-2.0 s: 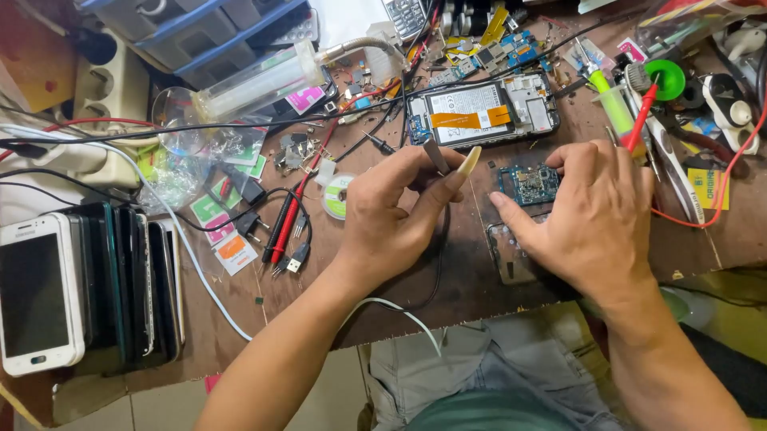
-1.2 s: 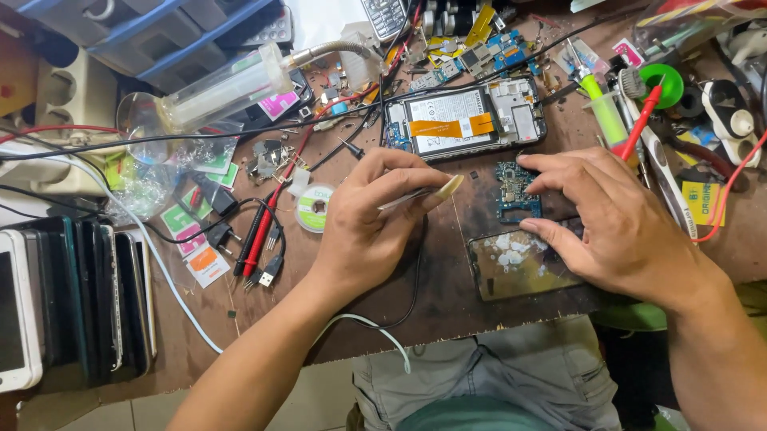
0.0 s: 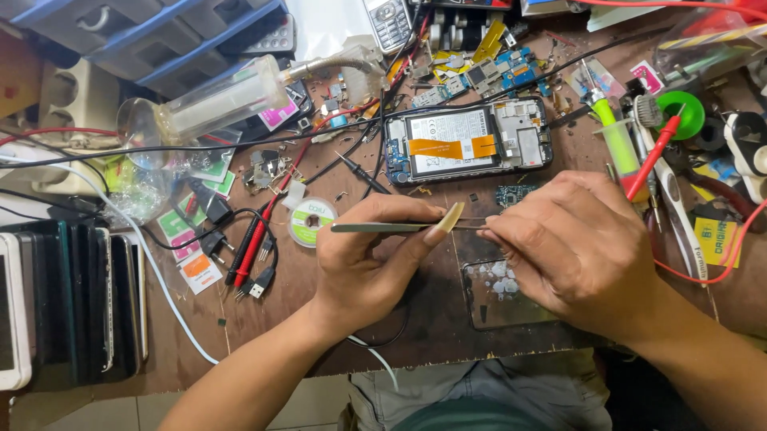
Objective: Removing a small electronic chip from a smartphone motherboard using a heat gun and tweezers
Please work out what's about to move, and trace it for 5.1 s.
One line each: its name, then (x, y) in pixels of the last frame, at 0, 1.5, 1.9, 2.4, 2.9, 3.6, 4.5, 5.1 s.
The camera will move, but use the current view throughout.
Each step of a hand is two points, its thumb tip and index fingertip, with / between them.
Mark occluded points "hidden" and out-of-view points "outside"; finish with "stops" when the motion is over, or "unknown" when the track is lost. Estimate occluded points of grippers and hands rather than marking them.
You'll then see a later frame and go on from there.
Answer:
metal tweezers: (405, 227) (423, 208) (424, 210) (411, 200) (367, 166) (391, 186) (400, 195) (415, 214)
left hand: (437, 228)/(431, 214) (442, 206)/(440, 190) (443, 208)/(440, 195) (429, 205)/(426, 190) (368, 165)/(361, 156) (400, 182)/(388, 179) (418, 195)/(411, 191) (438, 222)/(431, 212)
right hand: (496, 231)/(497, 223) (551, 226)/(554, 208) (556, 221)/(557, 204) (562, 212)/(563, 200) (559, 208)/(563, 202) (530, 231)/(535, 203) (546, 191)/(551, 178) (549, 197)/(543, 205)

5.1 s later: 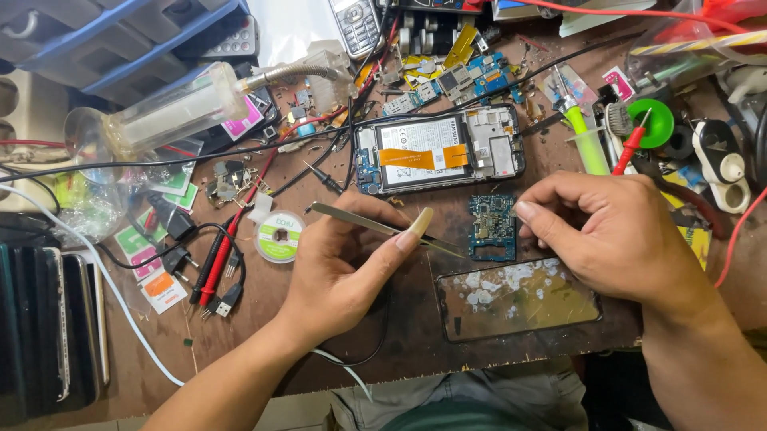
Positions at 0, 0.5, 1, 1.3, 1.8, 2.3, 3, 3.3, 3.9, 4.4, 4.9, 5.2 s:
right hand: (523, 208)/(518, 215) (523, 204)/(520, 219) (522, 207)/(519, 216) (523, 208)/(521, 215) (522, 208)/(520, 213) (496, 219)/(499, 219) (499, 217)/(499, 214) (496, 218)/(496, 214) (497, 222)/(492, 217) (498, 224)/(490, 216) (518, 214)/(518, 198) (598, 204)/(587, 186)

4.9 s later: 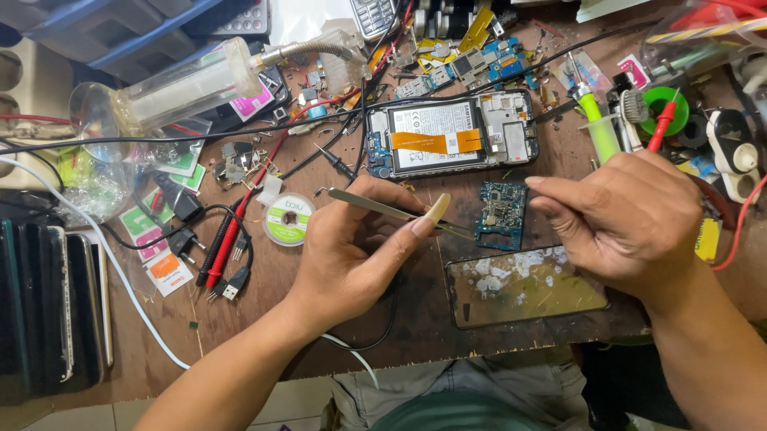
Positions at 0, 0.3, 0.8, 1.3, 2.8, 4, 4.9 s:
metal tweezers: (399, 214) (387, 218) (422, 189) (449, 201) stops
left hand: (425, 223)/(418, 214) (415, 219)/(410, 202) (449, 202)/(434, 181) (472, 213)/(458, 194) stops
right hand: (532, 200)/(532, 184) (616, 189)/(603, 173) (671, 160)/(671, 152) (648, 171)/(649, 159) (624, 172)/(624, 166) stops

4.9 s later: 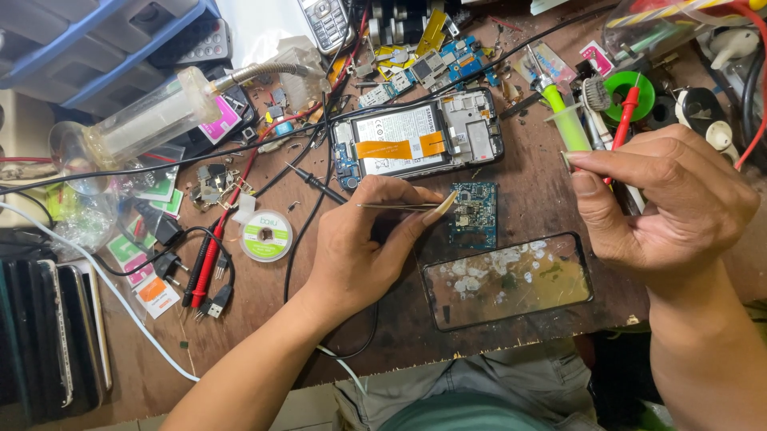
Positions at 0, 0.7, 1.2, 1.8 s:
right hand: (581, 164)/(580, 157) (569, 176)/(563, 169) (501, 224)/(483, 216) (499, 220)/(479, 214)

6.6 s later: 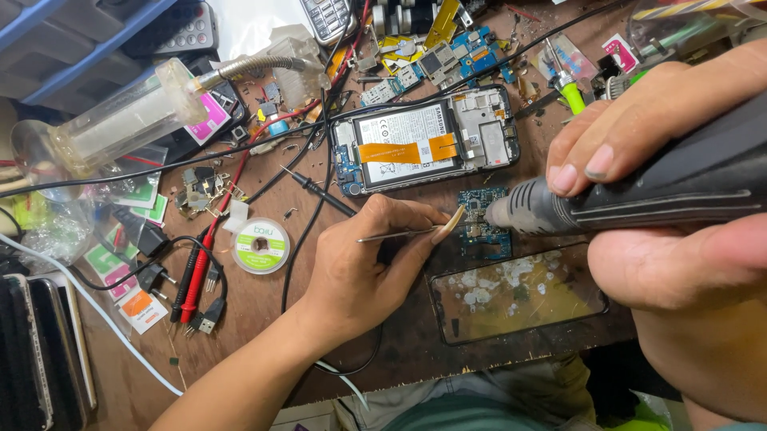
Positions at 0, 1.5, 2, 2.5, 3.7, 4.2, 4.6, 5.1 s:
black heat gun: (653, 186) (658, 187) (660, 186) (673, 196) (684, 200) (658, 200) stops
right hand: outside/(740, 102) (764, 270)/(617, 148) outside/(614, 153) outside/(631, 147) outside/(661, 143) outside/(654, 153) outside/(649, 150) outside/(648, 155)

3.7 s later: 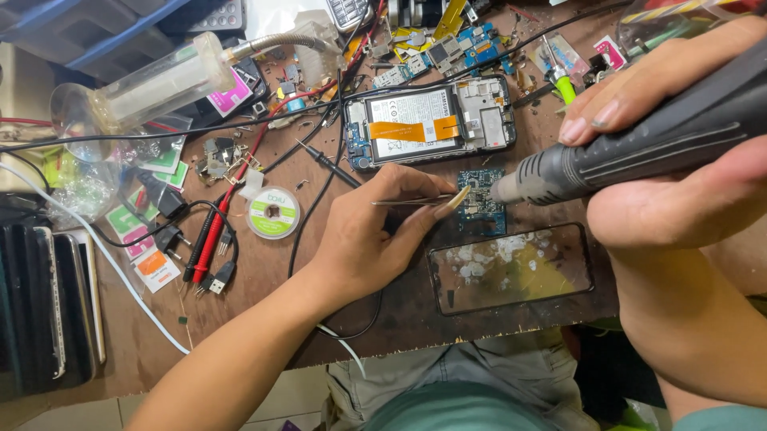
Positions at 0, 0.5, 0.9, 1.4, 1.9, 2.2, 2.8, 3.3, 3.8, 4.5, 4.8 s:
metal tweezers: (418, 202) (421, 200) (421, 200) (421, 200) (420, 199) (421, 199) (421, 200) (405, 196) (419, 219) (414, 213) (413, 214)
black heat gun: (647, 145) (629, 154) (628, 153) (627, 156) (625, 157) (626, 157) (627, 158) (629, 160) (623, 156) stops
left hand: (436, 207)/(432, 192) (439, 205)/(434, 189) (441, 205)/(435, 192) (441, 206)/(432, 193) (442, 206)/(433, 193) (440, 205)/(433, 193) (442, 205)/(431, 194) (434, 201)/(422, 186) (447, 222)/(438, 211) (439, 213)/(430, 205) (441, 215)/(430, 206)
right hand: outside/(633, 108) (735, 170)/(630, 121) (713, 161)/(626, 119) (735, 183)/(624, 124) (732, 176)/(623, 125) (736, 183)/(623, 127) (739, 186)/(625, 125) (745, 191)/(624, 127) (727, 186)/(608, 126) (720, 189)/(609, 125) (720, 179)/(606, 121)

